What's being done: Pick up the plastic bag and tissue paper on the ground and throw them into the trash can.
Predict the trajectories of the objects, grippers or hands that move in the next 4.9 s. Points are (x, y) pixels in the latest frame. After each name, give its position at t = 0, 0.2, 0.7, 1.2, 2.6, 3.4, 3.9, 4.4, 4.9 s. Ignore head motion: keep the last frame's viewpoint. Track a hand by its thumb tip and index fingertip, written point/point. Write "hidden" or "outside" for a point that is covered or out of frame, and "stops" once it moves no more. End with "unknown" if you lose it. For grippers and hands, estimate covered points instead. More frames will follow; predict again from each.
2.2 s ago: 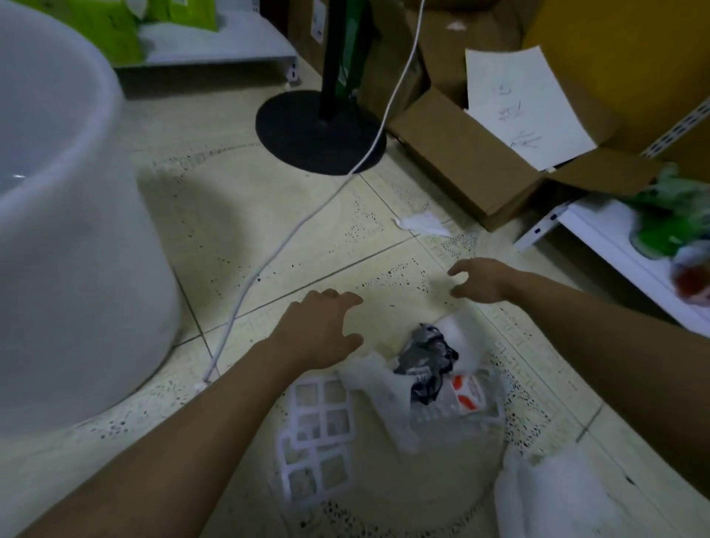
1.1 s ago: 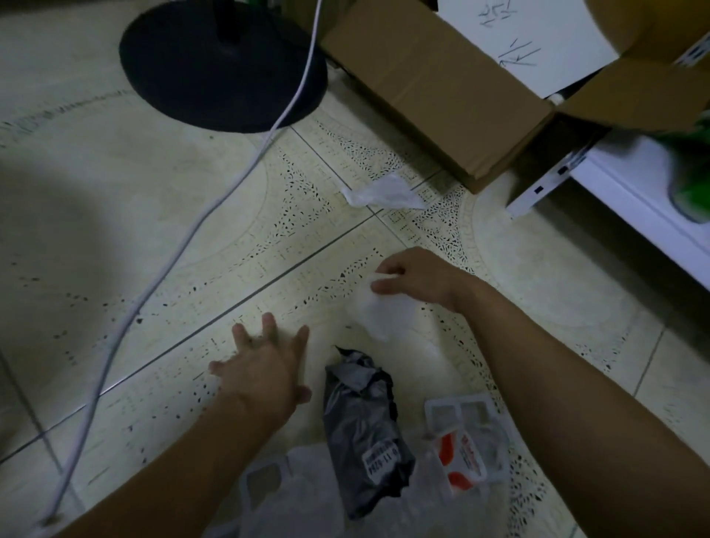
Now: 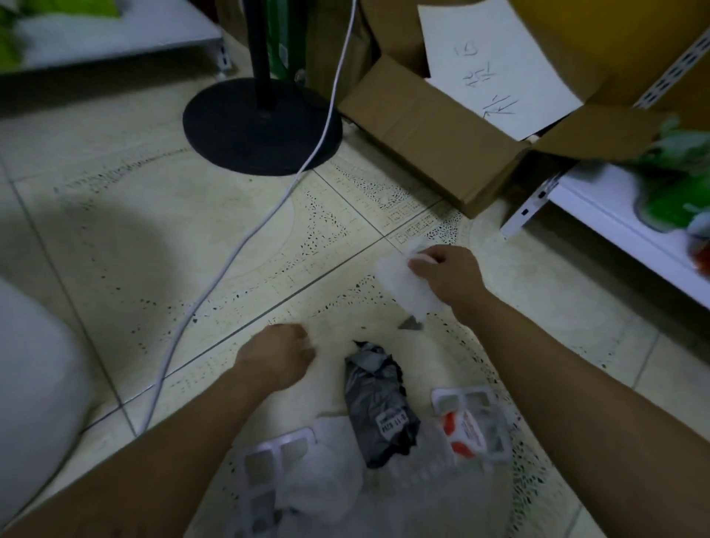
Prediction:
white tissue sheet: (407, 283) (445, 304) (502, 388) (493, 399) hidden hidden hidden hidden hidden
small grey scrap: (410, 324) (410, 324) (415, 332) (419, 340) hidden hidden hidden hidden hidden
crumpled white tissue: hidden hidden outside outside outside outside outside (680, 473) (590, 482)
left hand: (316, 346)/(303, 336) (343, 342)/(339, 325) (410, 343)/(418, 320) (422, 339)/(414, 327) unknown
right hand: (411, 259)/(408, 264) (451, 279)/(448, 278) (491, 361)/(493, 370) (488, 372)/(489, 376) unknown

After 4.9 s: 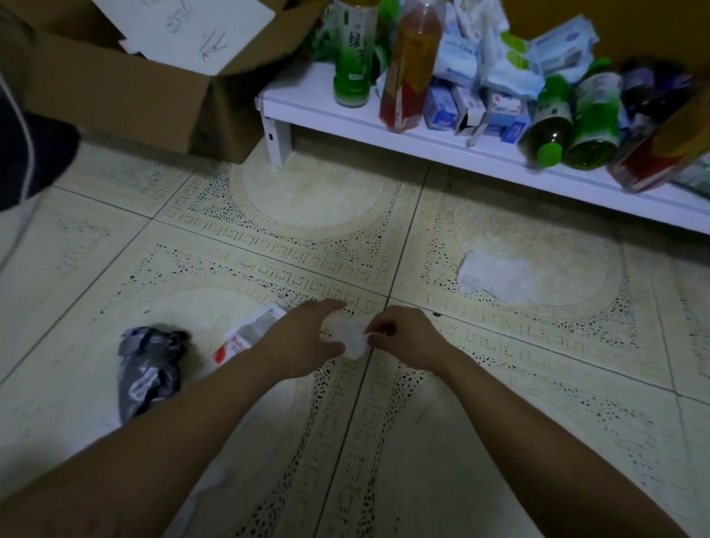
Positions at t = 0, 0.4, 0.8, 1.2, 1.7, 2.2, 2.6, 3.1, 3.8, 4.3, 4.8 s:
crumpled white tissue: (348, 333) (348, 310) (343, 279) (215, 269) outside hidden hidden hidden hidden hidden hidden
crumpled white tissue: (497, 276) (497, 276) (450, 268) (288, 277) hidden hidden hidden hidden hidden hidden hidden
crumpled grey plastic bag: (151, 368) (151, 368) (151, 368) (151, 368) (151, 368) (151, 368) (151, 368) (151, 368) (133, 361) (87, 402) outside
white plastic grid tray: hidden hidden hidden hidden (65, 483) (65, 483) (65, 483) (65, 483) (72, 490) (59, 500) outside
left hand: (345, 343)/(345, 299) (339, 301)/(336, 312) (339, 291)/(361, 289) (216, 292)/(219, 254) outside unknown
right hand: (368, 338)/(365, 333) (387, 290)/(380, 276) (431, 296)/(424, 294) (311, 281)/(306, 270) outside unknown

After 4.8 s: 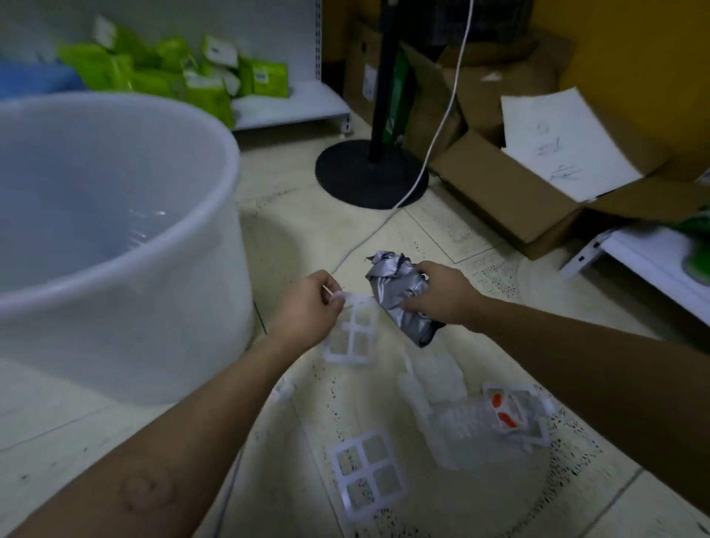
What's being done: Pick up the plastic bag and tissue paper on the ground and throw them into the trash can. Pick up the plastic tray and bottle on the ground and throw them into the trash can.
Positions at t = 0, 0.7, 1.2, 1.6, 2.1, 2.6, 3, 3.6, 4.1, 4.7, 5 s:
crumpled grey plastic bag: (401, 294) (187, 139) (142, 263) (142, 263) (142, 263) (142, 263) (142, 263) (142, 263) (142, 263) hidden hidden
white plastic grid tray: (352, 329) (66, 158) hidden hidden hidden hidden hidden hidden hidden hidden hidden
small twisted tissue wad: (282, 389) (282, 389) (282, 389) (282, 389) (307, 382) (333, 374) (332, 326) hidden hidden hidden hidden
white tissue piece: (439, 375) (439, 375) (439, 375) (439, 375) (418, 374) (384, 358) (387, 317) (379, 197) (105, 122) hidden hidden
left hand: (342, 292)/(338, 296) (48, 84)/(63, 96) (256, 188)/(253, 156) (346, 317)/(349, 293) (295, 393)/(295, 377) (337, 371)/(338, 378) (338, 324)/(342, 331) (322, 166)/(318, 159) (109, 154)/(118, 143) (360, 271)/(363, 237) (422, 403)/(428, 361)
right hand: (404, 300)/(410, 282) (201, 137)/(221, 124) (286, 209)/(301, 165) (410, 343)/(407, 299) (421, 392)/(421, 360) (390, 362)/(392, 369) (367, 317)/(370, 331) (383, 207)/(383, 200) (162, 170)/(147, 142) (374, 303)/(369, 249) (457, 393)/(442, 345)

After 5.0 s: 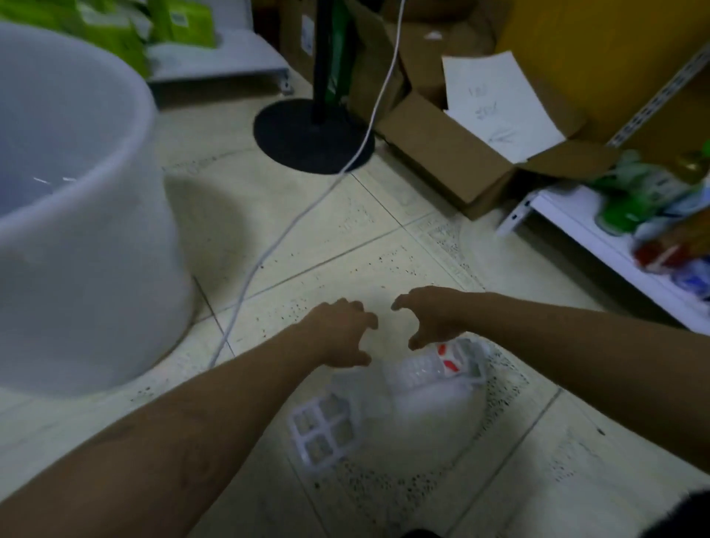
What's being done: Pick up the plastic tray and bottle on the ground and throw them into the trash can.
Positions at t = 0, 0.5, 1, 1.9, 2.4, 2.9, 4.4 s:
white plastic grid tray: (325, 430) (325, 430) (325, 430) (325, 430) (325, 430) (325, 430) (366, 399)
white plastic grid tray with tissue: (473, 364) (473, 364) (473, 364) (473, 364) (473, 364) (473, 364) (399, 400)
clear plastic bottle with red label: (433, 365) (423, 370) (429, 338) outside (50, 229) hidden hidden
white tissue piece: (361, 390) (366, 379) (351, 335) outside hidden hidden hidden
left hand: (374, 358)/(378, 318) (351, 396)/(348, 356) (333, 330)/(339, 328) (26, 36)/outside outside (276, 189)/(278, 151) (373, 404)/(362, 403)
right hand: (406, 345)/(391, 302) (441, 385)/(421, 336) (426, 354)/(425, 325) outside outside/(109, 18) (338, 233)/(335, 190) (401, 407)/(403, 387)

